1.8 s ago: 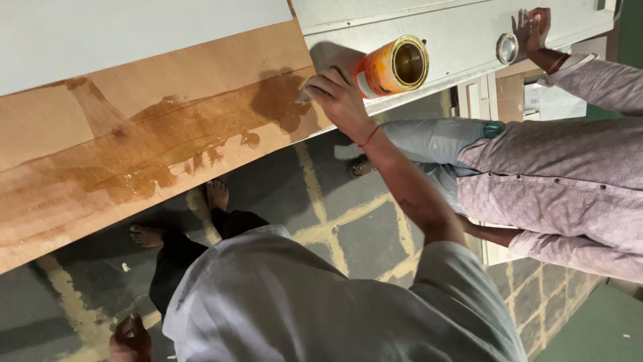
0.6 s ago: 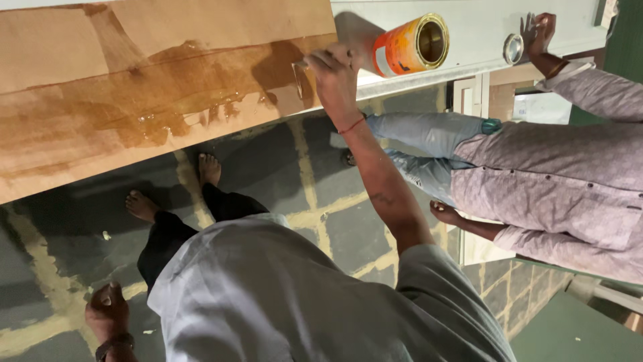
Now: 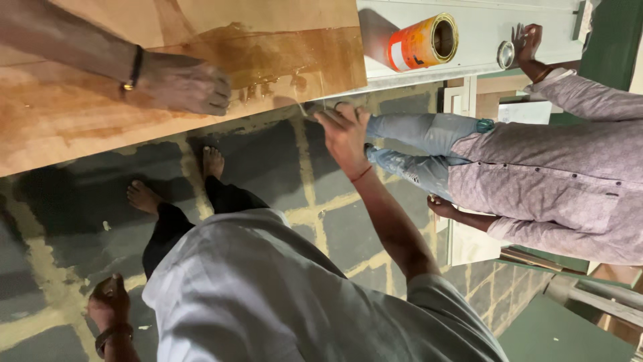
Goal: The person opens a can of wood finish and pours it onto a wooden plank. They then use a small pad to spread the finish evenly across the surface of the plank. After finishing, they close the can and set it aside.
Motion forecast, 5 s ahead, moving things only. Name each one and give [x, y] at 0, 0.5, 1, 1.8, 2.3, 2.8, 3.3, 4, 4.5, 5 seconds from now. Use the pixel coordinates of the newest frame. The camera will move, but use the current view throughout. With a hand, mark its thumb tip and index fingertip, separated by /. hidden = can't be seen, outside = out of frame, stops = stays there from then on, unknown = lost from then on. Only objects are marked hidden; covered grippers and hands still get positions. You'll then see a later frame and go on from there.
small white spreader card: [309, 113] [240, 92] [229, 133] [202, 115] [328, 78] [206, 70] [198, 84] [313, 42] [135, 48] outside
left hand: [119, 256]/[114, 264] [96, 247]/[91, 254] [81, 262]/[77, 267] [72, 257]/[68, 261] [78, 254]/[74, 258] [79, 250]/[74, 252] [92, 250]/[82, 255] [76, 271]/[70, 274] outside outside
right hand: [321, 113]/[314, 105] [262, 101]/[255, 90] [223, 130]/[215, 119] [215, 123]/[207, 110] [328, 63]/[332, 67] [208, 71]/[211, 75] [192, 80]/[194, 88] [312, 35]/[316, 40] [126, 49]/[134, 44] outside

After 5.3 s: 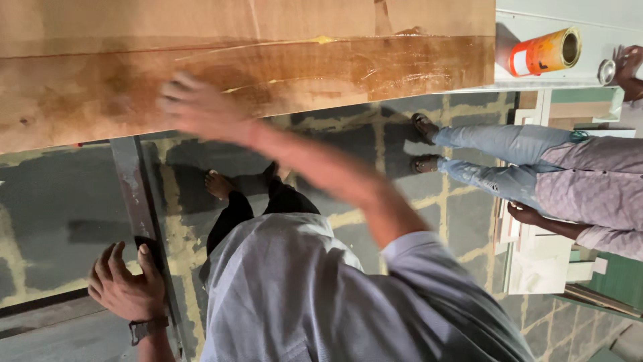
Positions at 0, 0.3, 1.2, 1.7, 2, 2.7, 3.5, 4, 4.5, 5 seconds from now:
small white spreader card: [282, 70] [380, 78] [316, 73] [276, 70] [173, 154] [315, 78] [336, 128] [287, 155] [331, 97] [372, 42]
left hand: [142, 253]/[125, 253] [139, 258]/[122, 255] [136, 260]/[123, 258] [136, 248]/[118, 249] [139, 249]/[122, 251] [142, 256]/[125, 256] [137, 263]/[121, 261] [135, 262]/[118, 260] stops
right hand: [177, 118]/[174, 116] [384, 87]/[377, 89] [356, 62]/[355, 67] [277, 76]/[273, 70] [190, 158]/[184, 152] [314, 92]/[309, 85] [335, 141]/[331, 136] [298, 157]/[296, 151] [351, 129]/[346, 120] [378, 46]/[377, 41]

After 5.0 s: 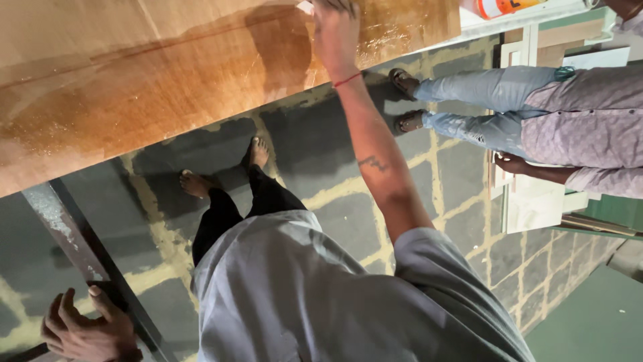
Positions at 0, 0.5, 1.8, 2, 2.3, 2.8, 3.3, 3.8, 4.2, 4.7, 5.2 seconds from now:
small white spreader card: [307, 8] [289, 77] [301, 72] [258, 120] [348, 21] [233, 65] [274, 40] [123, 158] [134, 91] outside outside
left hand: [94, 300]/[78, 301] [93, 295]/[76, 297] [90, 297]/[73, 298] [93, 297]/[75, 299] [92, 292]/[74, 291] [90, 287]/[72, 289] [95, 279]/[74, 283] [96, 279]/[73, 281] [93, 288]/[75, 291] unknown
right hand: [315, 12]/[313, 6] [296, 95]/[288, 86] [303, 78]/[298, 68] [280, 112]/[276, 102] [340, 17]/[343, 18] [235, 84]/[225, 68] [275, 50]/[280, 62] [125, 157]/[118, 155] [143, 103]/[139, 106] outside outside

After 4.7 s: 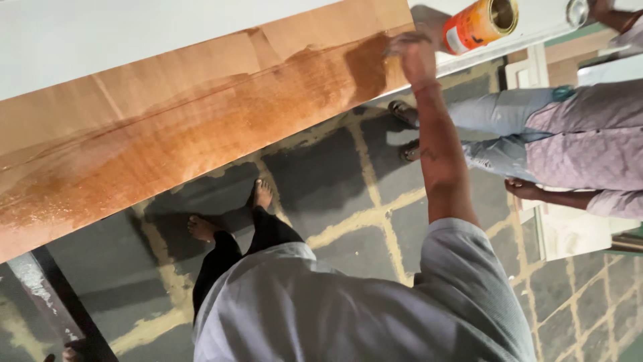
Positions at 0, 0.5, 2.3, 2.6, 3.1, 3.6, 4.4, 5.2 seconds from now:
small white spreader card: [392, 48] [325, 51] [247, 156] [353, 73] [152, 150] outside [32, 295] outside
right hand: [388, 39]/[380, 45] [323, 55]/[322, 46] [253, 162]/[249, 156] [350, 70]/[357, 82] [136, 153]/[146, 155] outside [26, 295]/[21, 291] outside

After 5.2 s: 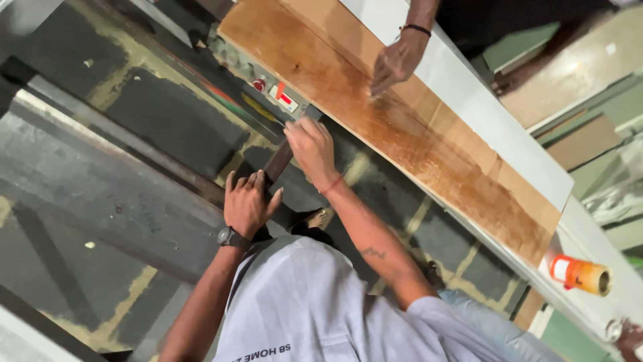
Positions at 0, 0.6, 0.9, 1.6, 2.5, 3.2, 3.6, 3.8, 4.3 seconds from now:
small white spreader card: [291, 125] [289, 59] [294, 32] outside [306, 143] [375, 224] [371, 285] [372, 300] [408, 249]
left hand: [283, 189]/[260, 167] [286, 186]/[261, 166] [285, 188]/[261, 166] [283, 188]/[259, 167] [268, 196]/[250, 177] [256, 191]/[240, 173] [261, 191]/[246, 174] stops
right hand: [281, 126]/[283, 122] [275, 48]/[284, 48] [290, 19]/[300, 22] outside [303, 152]/[304, 148] [378, 218]/[379, 218] [378, 273]/[375, 273] [382, 294]/[378, 294] [416, 250]/[422, 245]

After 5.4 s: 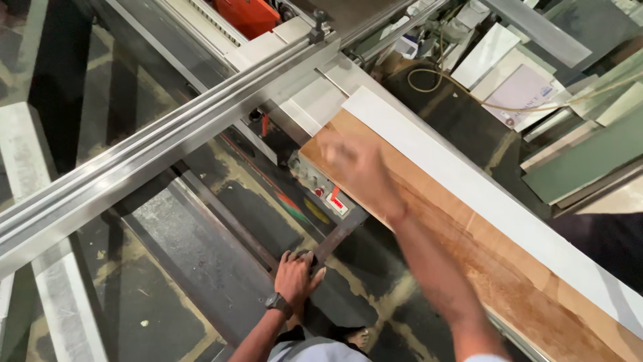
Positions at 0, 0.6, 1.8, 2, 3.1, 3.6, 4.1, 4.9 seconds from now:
left hand: [324, 271]/[311, 259] [344, 279]/[339, 262] outside outside outside outside outside outside
right hand: [335, 159]/[330, 151] outside outside outside outside outside outside outside

